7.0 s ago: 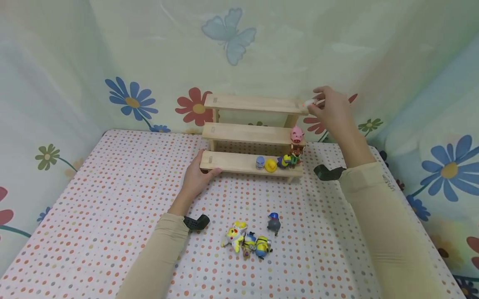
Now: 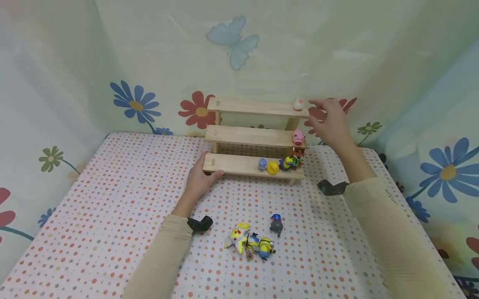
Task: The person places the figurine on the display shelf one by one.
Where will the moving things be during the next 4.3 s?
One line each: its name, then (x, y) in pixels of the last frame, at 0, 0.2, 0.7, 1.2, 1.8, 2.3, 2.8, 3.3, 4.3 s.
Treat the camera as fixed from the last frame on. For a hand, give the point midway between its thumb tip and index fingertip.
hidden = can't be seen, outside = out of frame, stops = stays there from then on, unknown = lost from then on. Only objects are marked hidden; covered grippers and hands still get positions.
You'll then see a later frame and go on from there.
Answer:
dark grey and blue Kuromi figurine: (276, 224) (276, 224) (276, 224) (275, 219) (256, 206) (250, 198) (229, 160) (217, 156) (213, 154)
right hand: (317, 110) (301, 141) (278, 178) (279, 221) (262, 209) (256, 201) (236, 163) (227, 153) (225, 147)

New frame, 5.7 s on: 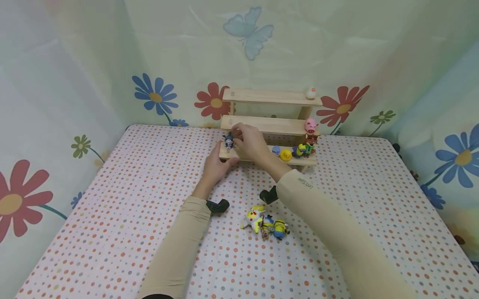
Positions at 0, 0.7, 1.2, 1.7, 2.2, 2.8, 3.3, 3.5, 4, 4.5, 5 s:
yellow Pikachu figurine with white hood: (255, 218) (255, 218) (255, 218) (253, 212) (249, 193) (252, 202) (251, 205) (255, 205) (258, 194) (249, 170) (236, 115)
right hand: (244, 135) (252, 186) (259, 222) (259, 216) (258, 189) (259, 200) (259, 202) (262, 207) (262, 196) (259, 171) (246, 115)

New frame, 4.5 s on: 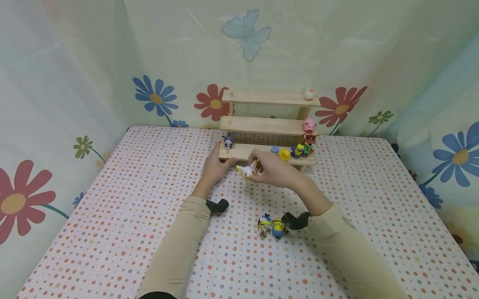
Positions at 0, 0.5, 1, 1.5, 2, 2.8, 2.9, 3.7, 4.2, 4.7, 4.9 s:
yellow Pikachu figurine with white hood: (248, 170) (235, 115) (233, 114) stops
minion figurine with brown hat and red-white front: (265, 225) (265, 225) (265, 225) (265, 225) (265, 225) (265, 225) (265, 225) (265, 225) (263, 221) (257, 192) (259, 189)
right hand: (258, 171) (245, 115) (243, 112) (242, 110) (243, 106) (248, 104) (251, 106) (260, 222) (266, 227) (262, 195) (263, 193)

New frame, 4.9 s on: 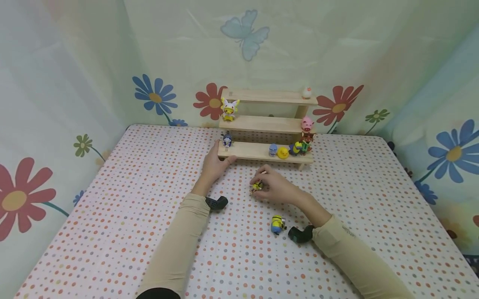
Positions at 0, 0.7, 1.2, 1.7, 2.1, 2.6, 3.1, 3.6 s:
minion figurine with brown hat and red-white front: (257, 186) (257, 176) (260, 182) (258, 194) (252, 192) (253, 182) (243, 156) (252, 118)
right hand: (262, 190) (266, 177) (268, 178) (269, 188) (258, 194) (257, 184) (258, 155) (263, 117)

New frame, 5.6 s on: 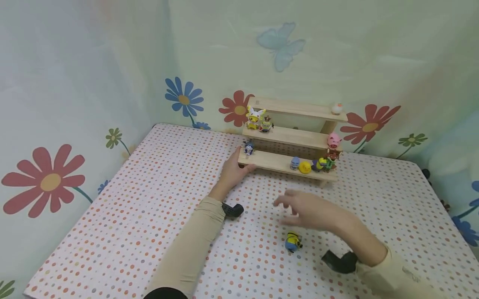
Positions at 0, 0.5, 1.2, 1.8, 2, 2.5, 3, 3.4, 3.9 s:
yellow minion figurine in blue overalls: (293, 242) (289, 237) (265, 165) (269, 162) (271, 163) (276, 162) (276, 154) (265, 144) (275, 134)
right hand: (287, 212) (296, 242) (273, 164) (278, 161) (279, 159) (284, 153) (283, 146) (276, 142) (288, 134)

